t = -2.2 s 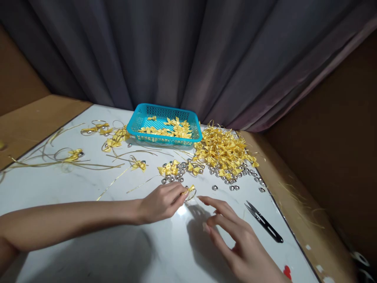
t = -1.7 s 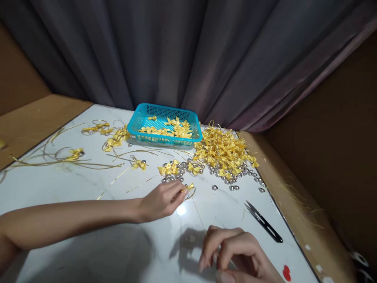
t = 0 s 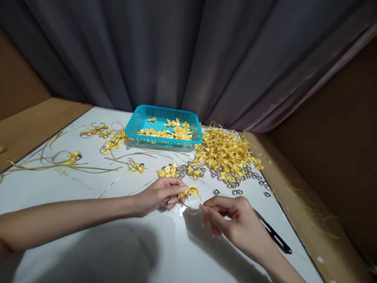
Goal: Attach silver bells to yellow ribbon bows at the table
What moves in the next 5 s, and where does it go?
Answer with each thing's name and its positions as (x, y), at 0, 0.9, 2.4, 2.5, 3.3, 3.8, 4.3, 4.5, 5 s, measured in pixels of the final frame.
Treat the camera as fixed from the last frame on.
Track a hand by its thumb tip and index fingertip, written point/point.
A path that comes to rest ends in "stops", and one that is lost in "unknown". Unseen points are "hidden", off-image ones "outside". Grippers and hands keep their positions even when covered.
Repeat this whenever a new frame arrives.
yellow ribbon bow with gold cord and silver bell: (189, 193) (189, 197) (187, 203) (187, 206) (187, 206) (187, 202) (187, 200) (187, 200) (188, 212)
left hand: (188, 188)/(184, 197) (188, 191)/(183, 197) (186, 198)/(181, 204) (186, 200)/(181, 205) (187, 201)/(181, 208) (187, 198)/(182, 203) (186, 195)/(181, 201) (186, 195)/(180, 202) (187, 209)/(181, 217)
right hand: (201, 207)/(203, 225) (199, 208)/(202, 223) (202, 213)/(206, 230) (201, 215)/(207, 232) (203, 227)/(206, 235) (196, 212)/(196, 223) (197, 210)/(200, 220) (199, 217)/(208, 228) (213, 220)/(218, 231)

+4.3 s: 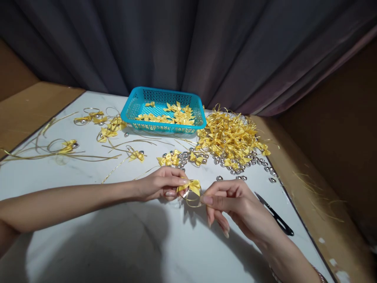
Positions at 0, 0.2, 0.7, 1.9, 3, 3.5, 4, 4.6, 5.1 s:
yellow ribbon bow with gold cord and silver bell: (190, 187) (190, 188) (191, 199) (189, 202) (187, 196) (188, 185) (186, 172) (189, 177) (188, 177)
left hand: (188, 183)/(183, 188) (189, 183)/(182, 190) (190, 197)/(183, 204) (188, 201)/(183, 205) (190, 194)/(184, 200) (189, 181)/(183, 189) (186, 169)/(182, 179) (187, 174)/(183, 184) (187, 173)/(183, 184)
right hand: (201, 198)/(204, 208) (203, 205)/(213, 216) (218, 208)/(223, 218) (200, 204)/(197, 214) (204, 202)/(189, 208) (207, 209)/(208, 226) (192, 202)/(189, 214) (200, 189)/(199, 204) (201, 189)/(199, 204)

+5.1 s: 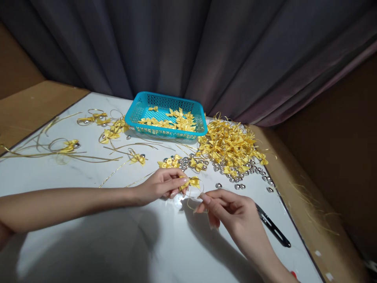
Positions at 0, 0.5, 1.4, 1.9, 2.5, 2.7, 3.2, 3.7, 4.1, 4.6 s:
yellow ribbon bow with gold cord and silver bell: (190, 183) (190, 185) (191, 190) (191, 193) (189, 205) (189, 204) (189, 199) (189, 196) (186, 208) (187, 209)
left hand: (189, 179)/(184, 190) (189, 182)/(185, 191) (190, 187)/(183, 195) (189, 189)/(184, 195) (189, 201)/(182, 208) (189, 200)/(182, 207) (190, 197)/(183, 202) (190, 194)/(183, 200) (189, 210)/(177, 212) (187, 211)/(180, 214)
right hand: (202, 196)/(200, 211) (202, 194)/(199, 204) (202, 194)/(203, 207) (202, 197)/(203, 216) (200, 209)/(211, 234) (199, 210)/(207, 230) (191, 201)/(196, 215) (195, 197)/(197, 202) (194, 204)/(193, 217) (203, 200)/(204, 216)

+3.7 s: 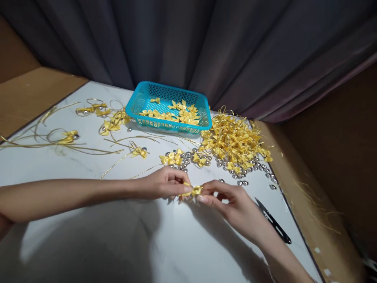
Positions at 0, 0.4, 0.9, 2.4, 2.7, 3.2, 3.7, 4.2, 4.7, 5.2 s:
yellow ribbon bow with gold cord and silver bell: (192, 192) (189, 203) (190, 205) (195, 204) (195, 205) (196, 203) (196, 203) (196, 201) (198, 204) (200, 200)
left hand: (194, 190)/(186, 195) (192, 206)/(180, 207) (190, 207)/(183, 209) (196, 204)/(189, 209) (197, 207)/(190, 209) (196, 203)/(191, 208) (197, 208)/(193, 210) (198, 201)/(191, 207) (196, 204)/(189, 207) (198, 199)/(191, 205)
right hand: (199, 193)/(201, 198) (197, 200)/(196, 213) (207, 196)/(208, 213) (222, 186)/(215, 178) (200, 203)/(199, 207) (202, 206)/(203, 204) (204, 206)/(200, 209) (206, 200)/(201, 202) (251, 179)/(248, 160) (228, 193)/(227, 206)

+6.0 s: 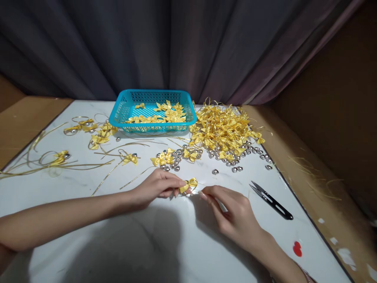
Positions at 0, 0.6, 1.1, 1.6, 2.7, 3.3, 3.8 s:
right hand: (208, 195)/(202, 203) (206, 194)/(201, 203) (207, 194)/(201, 205) (207, 194)/(201, 205) (203, 193)/(200, 205) (197, 192)/(199, 205) (196, 193)/(199, 205)

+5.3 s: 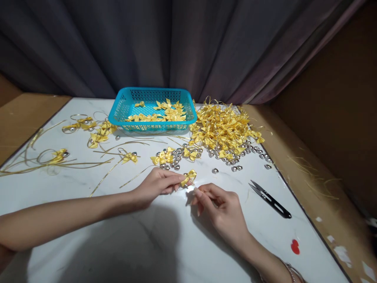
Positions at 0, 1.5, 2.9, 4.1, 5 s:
yellow ribbon bow with gold cord and silver bell: (188, 178) (189, 179) (189, 178) (188, 179) (185, 185)
left hand: (186, 176)/(190, 184) (186, 179)/(188, 186) (187, 176)/(187, 186) (188, 178)/(185, 186) (184, 186)/(184, 192)
right hand: (196, 189)/(194, 203) (196, 191)/(190, 206) (200, 189)/(194, 195) (195, 187)/(188, 191) (192, 181)/(196, 174)

